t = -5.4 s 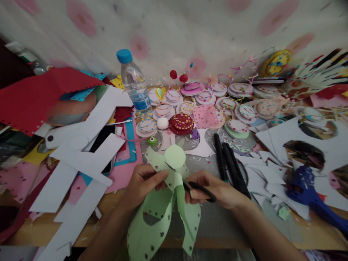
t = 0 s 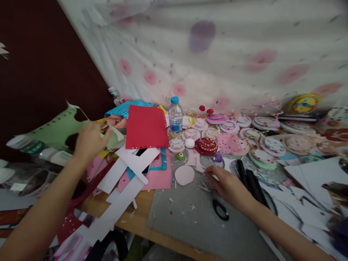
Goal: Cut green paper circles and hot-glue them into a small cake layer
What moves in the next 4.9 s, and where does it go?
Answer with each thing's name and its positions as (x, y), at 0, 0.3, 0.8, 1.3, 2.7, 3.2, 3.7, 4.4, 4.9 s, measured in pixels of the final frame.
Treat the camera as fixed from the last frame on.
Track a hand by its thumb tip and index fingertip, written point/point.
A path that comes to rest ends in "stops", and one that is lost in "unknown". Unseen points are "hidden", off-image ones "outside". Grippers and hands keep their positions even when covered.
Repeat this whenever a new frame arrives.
light green perforated paper sheet: (111, 136) (110, 143) (108, 142) (111, 141) stops
light green paper circle: hidden hidden (220, 201) (251, 225) hidden (229, 226) (228, 221) (211, 220) (212, 219)
small white paper circle: hidden hidden hidden (179, 202) (206, 208) stops
red perforated paper sheet: (147, 127) (147, 127) (147, 127) (147, 127) (146, 135) (139, 128) (130, 117) stops
left hand: (113, 132)/(109, 129) (136, 151)/(134, 147) (112, 144)/(105, 129) (170, 197)/(169, 192) (137, 124)/(135, 122) unknown
right hand: (209, 175)/(206, 176) (201, 187)/(196, 188) (222, 200)/(215, 196) (254, 220)/(253, 218) unknown

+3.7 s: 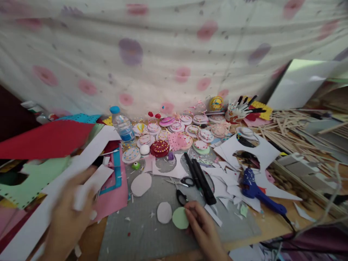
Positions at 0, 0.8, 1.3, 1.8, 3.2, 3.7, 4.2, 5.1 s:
light green paper circle: (181, 218) (168, 226) (169, 224) (170, 217) (172, 218) (157, 221) (186, 220) (186, 220)
blue hot glue gun: (256, 191) (256, 191) (256, 191) (258, 190) (330, 253) (282, 207) (270, 202) (271, 202)
left hand: (99, 185)/(98, 164) (154, 247)/(164, 232) (163, 244)/(169, 231) (169, 226)/(173, 220) (175, 228)/(178, 216) (156, 231)/(159, 215) (158, 222)/(165, 210) (161, 211)/(163, 209)
right hand: (187, 209)/(184, 214) (173, 219)/(171, 221) (201, 220)/(195, 215) (260, 200)/(261, 187) (321, 225)/(315, 214) (268, 222)/(268, 213) (258, 217)/(258, 210) (258, 219)/(258, 207)

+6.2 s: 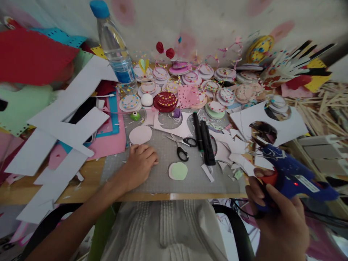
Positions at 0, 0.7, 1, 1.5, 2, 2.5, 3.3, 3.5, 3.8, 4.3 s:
blue hot glue gun: hidden (290, 174) (293, 176) (295, 177) (303, 182) (299, 180) (290, 174) (292, 175) (296, 178) (295, 178)
left hand: (155, 159)/(157, 163) (157, 160)/(157, 162) (153, 161)/(154, 165) (157, 160)/(158, 161) (155, 161)/(156, 163) (155, 162)/(156, 162) (81, 167)/(82, 165) (81, 168)/(81, 168) (93, 158)/(91, 165) (162, 184)/(171, 172)

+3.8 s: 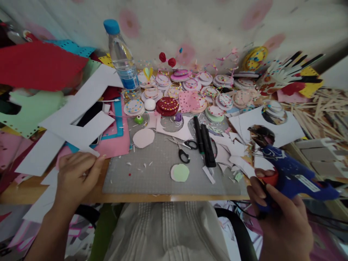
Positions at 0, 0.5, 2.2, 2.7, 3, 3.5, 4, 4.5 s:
light green paper circle: (181, 173) (181, 171) (135, 157) (179, 168) (173, 158) (166, 194) (170, 191) (171, 190)
blue hot glue gun: (290, 177) (290, 176) hidden (247, 177) (242, 176) (214, 175) (204, 172) (203, 169)
left hand: (100, 158)/(98, 165) (165, 184)/(173, 173) (140, 162)/(139, 150) (178, 174)/(179, 164) (169, 165)/(173, 157) (160, 193)/(169, 189) (163, 191)/(170, 186) (164, 190)/(170, 185)

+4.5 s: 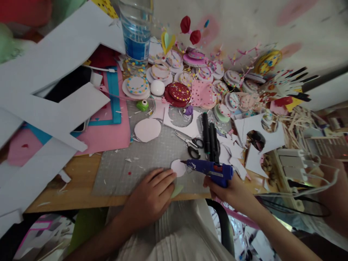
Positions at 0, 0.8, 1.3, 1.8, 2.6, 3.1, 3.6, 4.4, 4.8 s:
light green paper circle: (177, 191) (177, 191) (177, 190) (177, 190) (175, 198) stops
blue hot glue gun: (213, 171) (216, 174) (216, 177) (217, 180) (212, 184) (209, 186) (205, 182) (205, 176) (206, 172)
left hand: (171, 193)/(177, 186) (172, 192)/(178, 187) (172, 191)/(178, 186) (172, 192)/(177, 187) (170, 201)/(176, 196) (170, 201)/(174, 197) (170, 202)/(172, 197) stops
right hand: (205, 182)/(208, 184) (209, 185)/(212, 189) (212, 189)/(214, 194) (213, 193)/(216, 197) (210, 197)/(210, 198) (208, 198)/(208, 201) (204, 194)/(205, 199) (203, 189)/(208, 193) (205, 185)/(207, 190)

